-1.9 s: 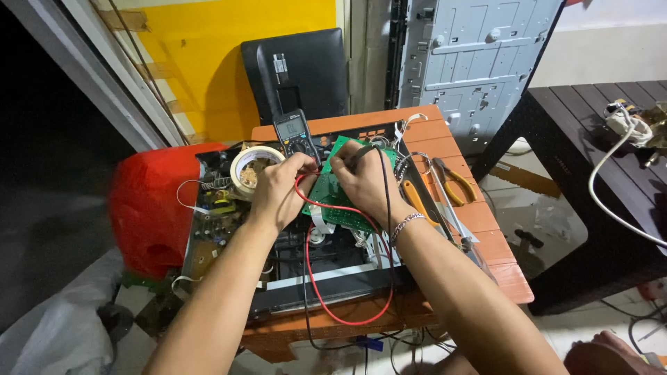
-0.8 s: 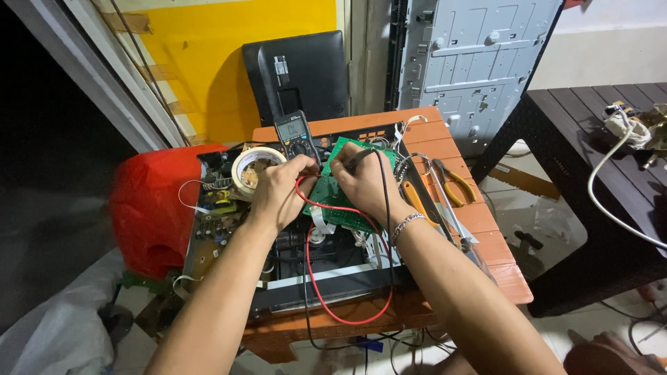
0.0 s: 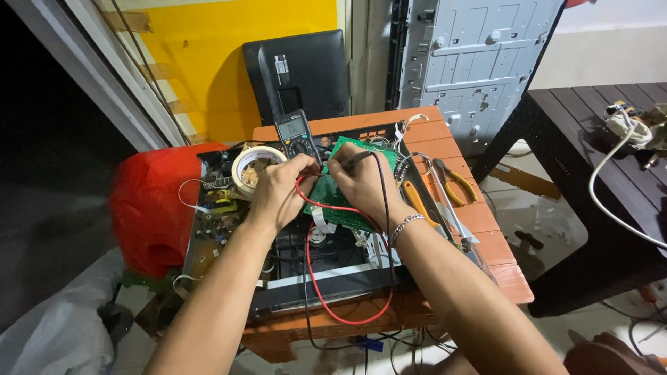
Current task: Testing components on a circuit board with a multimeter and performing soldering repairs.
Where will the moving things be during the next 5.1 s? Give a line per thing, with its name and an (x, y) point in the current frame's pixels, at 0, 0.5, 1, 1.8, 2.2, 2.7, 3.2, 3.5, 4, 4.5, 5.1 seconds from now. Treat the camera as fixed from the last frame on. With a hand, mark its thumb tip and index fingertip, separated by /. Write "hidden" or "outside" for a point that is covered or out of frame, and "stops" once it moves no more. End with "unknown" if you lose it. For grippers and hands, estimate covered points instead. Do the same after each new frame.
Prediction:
left hand: (313, 178)/(315, 173) (312, 178)/(316, 173) (312, 180)/(315, 174) (308, 181)/(312, 176) (311, 182)/(312, 174) (311, 177)/(313, 171) (312, 177)/(314, 172) (313, 179)/(315, 173) (315, 179)/(316, 173) (314, 180)/(317, 174) (316, 162)/(321, 160)
right hand: (332, 168)/(332, 165) (332, 169)/(332, 168) (328, 169)/(332, 168) (328, 170)/(331, 169) (330, 170)/(333, 170) (330, 170)/(332, 171) (331, 170)/(331, 170) (332, 169)/(332, 169) (331, 169)/(332, 169) (332, 168)/(333, 170) (339, 157)/(329, 143)

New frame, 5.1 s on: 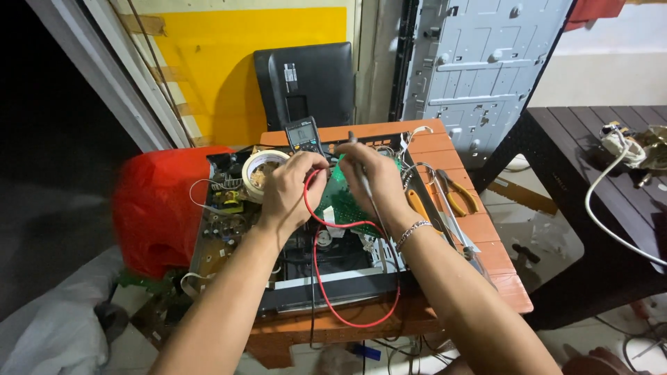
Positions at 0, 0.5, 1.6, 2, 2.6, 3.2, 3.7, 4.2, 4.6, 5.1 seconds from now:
black multimeter probe: (360, 169) (364, 167) (344, 181) (314, 182) (299, 188) (314, 181) (379, 156) (373, 160) stops
red multimeter probe: (318, 169) (299, 158) (302, 168) (281, 167) (271, 163) (279, 165) (286, 152) (318, 182) stops
left hand: (321, 169)/(326, 167) (304, 157)/(306, 151) (312, 154)/(319, 152) (287, 139)/(292, 144) (275, 134)/(279, 141) (283, 141)/(289, 147) (294, 149)/(298, 145) (334, 195)/(327, 183) (333, 194)/(328, 181) (331, 193)/(324, 186)
right hand: (343, 165)/(334, 151) (347, 163)/(341, 161) (331, 177)/(328, 165) (350, 156)/(347, 141) (371, 142)/(370, 126) (329, 189)/(323, 148) (361, 144)/(357, 139) (358, 152)/(353, 164) (352, 153)/(349, 170) (353, 152)/(349, 169)

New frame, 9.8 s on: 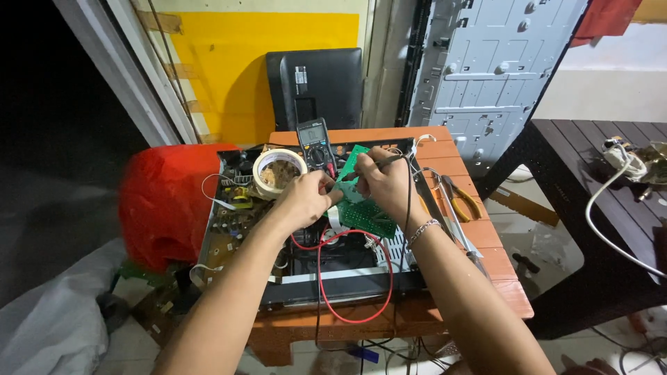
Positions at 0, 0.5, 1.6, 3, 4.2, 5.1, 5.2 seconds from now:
right hand: (362, 157)/(358, 174) (360, 158)/(357, 171) (357, 157)/(355, 173) (358, 171)/(354, 170) (358, 171)/(357, 168) (353, 175)/(353, 177) (352, 175)/(352, 178)

